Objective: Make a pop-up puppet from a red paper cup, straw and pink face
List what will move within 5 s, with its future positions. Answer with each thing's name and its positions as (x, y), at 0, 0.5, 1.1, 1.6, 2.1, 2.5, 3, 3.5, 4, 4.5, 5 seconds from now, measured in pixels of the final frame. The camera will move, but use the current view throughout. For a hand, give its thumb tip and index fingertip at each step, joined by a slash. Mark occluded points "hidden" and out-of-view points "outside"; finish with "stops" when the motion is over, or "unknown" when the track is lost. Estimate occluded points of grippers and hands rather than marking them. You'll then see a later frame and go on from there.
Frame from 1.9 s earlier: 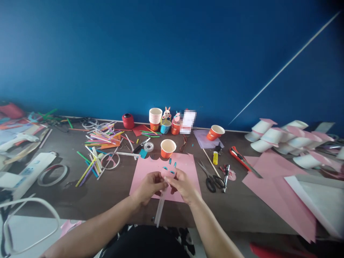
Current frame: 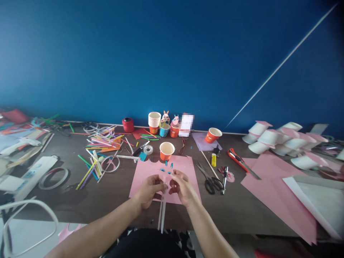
pink paper face on straws: (165, 178) (167, 179) (160, 166) (160, 164) (150, 155) (154, 145) (175, 132) (174, 128) (171, 129) (166, 130) (169, 134)
pink paper sheet with round cutouts: (163, 178) (163, 178) (163, 178) (163, 178) (165, 182) (165, 199) (167, 195) stops
left hand: (168, 186)/(168, 182) (169, 188)/(168, 184) (164, 176)/(161, 175) (164, 175)/(163, 177) (154, 165)/(153, 165) (158, 154)/(159, 154) (165, 144)/(165, 138) (169, 143)/(169, 140) (170, 140)/(169, 140) (168, 139)/(167, 140) (169, 141)/(169, 142)
right hand: (170, 173)/(170, 175) (167, 173)/(168, 176) (161, 182)/(164, 186) (163, 181)/(164, 186) (178, 189)/(176, 187) (176, 196)/(174, 200) (171, 148)/(171, 152) (169, 142)/(167, 142) (168, 143)/(166, 142) (178, 149)/(176, 149) (176, 152)/(175, 149)

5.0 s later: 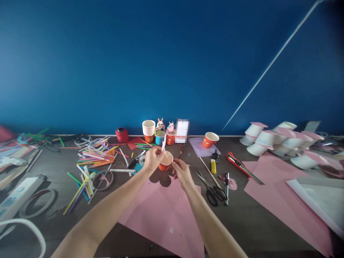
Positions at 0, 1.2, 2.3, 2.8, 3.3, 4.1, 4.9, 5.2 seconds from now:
pink paper face on straws: (164, 143) (185, 158) (178, 166) (171, 163) (154, 157) (157, 148) (174, 165) (179, 166)
red paper cup: (165, 161) (164, 171) (165, 182) (164, 176) (158, 176) (157, 176) (159, 176) (159, 179)
left hand: (165, 151)/(164, 153) (164, 161)/(162, 166) (168, 168)/(170, 171) (169, 186)/(171, 162) (157, 178)/(162, 161) (152, 175)/(157, 158) (163, 188)/(160, 161) (163, 194)/(162, 165)
right hand: (173, 162)/(172, 159) (172, 164)/(169, 161) (171, 170)/(170, 170) (170, 169)/(169, 168) (170, 168)/(165, 167) (170, 177)/(163, 172) (168, 182)/(162, 182) (169, 180)/(166, 181)

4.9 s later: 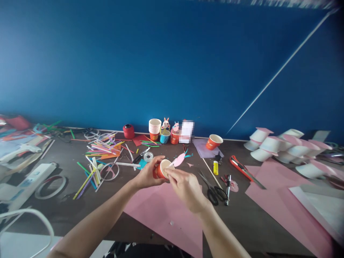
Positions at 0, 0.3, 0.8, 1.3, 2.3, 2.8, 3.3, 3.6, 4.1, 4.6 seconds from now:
pink paper face on straws: (178, 161) (183, 162) (185, 165) (179, 161) (169, 163) (171, 162) (179, 164) (180, 165) (181, 163) (183, 163)
red paper cup: (163, 170) (164, 173) (163, 176) (155, 174) (140, 180) (139, 180) (142, 182) stops
left hand: (167, 182)/(165, 157) (167, 186)/(167, 160) (165, 191)/(168, 164) (152, 189)/(160, 162) (133, 195)/(146, 162) (133, 193)/(145, 163) (138, 198)/(149, 162) (137, 203)/(149, 163) stops
right hand: (172, 175)/(166, 176) (172, 175)/(169, 175) (172, 174)/(165, 170) (166, 170)/(160, 171) (152, 184)/(145, 177) (148, 182)/(144, 180) (154, 185)/(153, 194) (150, 185)/(148, 196) (151, 185)/(145, 193) (150, 184)/(148, 188)

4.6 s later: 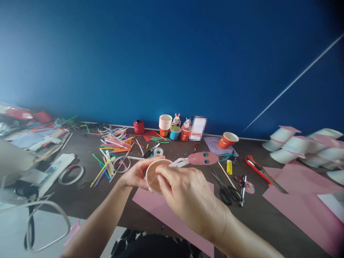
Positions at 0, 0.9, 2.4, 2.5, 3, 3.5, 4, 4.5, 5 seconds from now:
pink paper face on straws: (199, 158) (201, 154) (204, 156) (204, 156) (202, 156) (191, 143) (205, 149) (206, 153) (213, 169)
red paper cup: (155, 176) (160, 171) (161, 173) (161, 173) (161, 172) (166, 166) (177, 172) (179, 175) (176, 179)
left hand: (153, 196)/(164, 158) (158, 189)/(166, 156) (158, 189)/(166, 157) (158, 189)/(166, 156) (160, 188)/(167, 156) (161, 180)/(165, 152) (168, 178)/(175, 157) (168, 177)/(174, 159) (162, 187)/(168, 157)
right hand: (165, 178)/(163, 182) (167, 174)/(166, 182) (168, 176)/(165, 186) (169, 175)/(166, 186) (168, 176)/(167, 185) (178, 178)/(171, 177) (185, 156)/(182, 155) (183, 160)/(180, 160) (191, 179)/(186, 172)

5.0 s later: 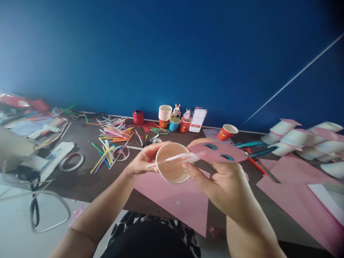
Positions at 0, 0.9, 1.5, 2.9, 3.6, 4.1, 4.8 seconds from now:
pink paper face on straws: (211, 152) (202, 152) (194, 153) (186, 151) (183, 144) (177, 138) (176, 136)
red paper cup: (173, 163) (173, 164) (175, 165) (175, 167) (175, 161) (174, 154) (172, 148)
left hand: (159, 170)/(167, 143) (161, 171)/(167, 146) (164, 172)/(170, 148) (170, 164)/(177, 152) (169, 156)/(175, 149) (176, 155)/(177, 148) (173, 148)/(172, 142)
right hand: (188, 162)/(184, 156) (188, 158)/(181, 153) (184, 159)/(184, 160) (179, 157)/(174, 148) (186, 151)/(182, 145) (186, 147)/(185, 147) (183, 149)/(178, 146)

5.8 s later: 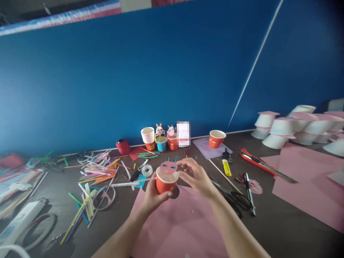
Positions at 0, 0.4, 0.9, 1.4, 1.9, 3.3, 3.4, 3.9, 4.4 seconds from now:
pink paper face on straws: (168, 168) (177, 171) (162, 163) (159, 159) (156, 159) (164, 162) (166, 164) (166, 162) (164, 164)
red paper cup: (167, 181) (171, 187) (163, 179) (162, 178) (161, 177) (166, 176) (167, 173) (168, 175) (166, 176)
left hand: (172, 191)/(165, 175) (179, 201)/(173, 177) (168, 185)/(163, 174) (160, 176)/(161, 172) (160, 177)/(160, 170) (160, 181)/(155, 163) (157, 178)/(153, 163) (158, 178)/(158, 168) (155, 176)/(157, 169)
right hand: (178, 172)/(176, 166) (173, 175)/(171, 172) (177, 170)/(175, 169) (174, 176)/(171, 177) (179, 174)/(176, 167) (177, 172)/(175, 167) (178, 172)/(177, 169) (180, 172)/(179, 171) (180, 172)/(178, 172)

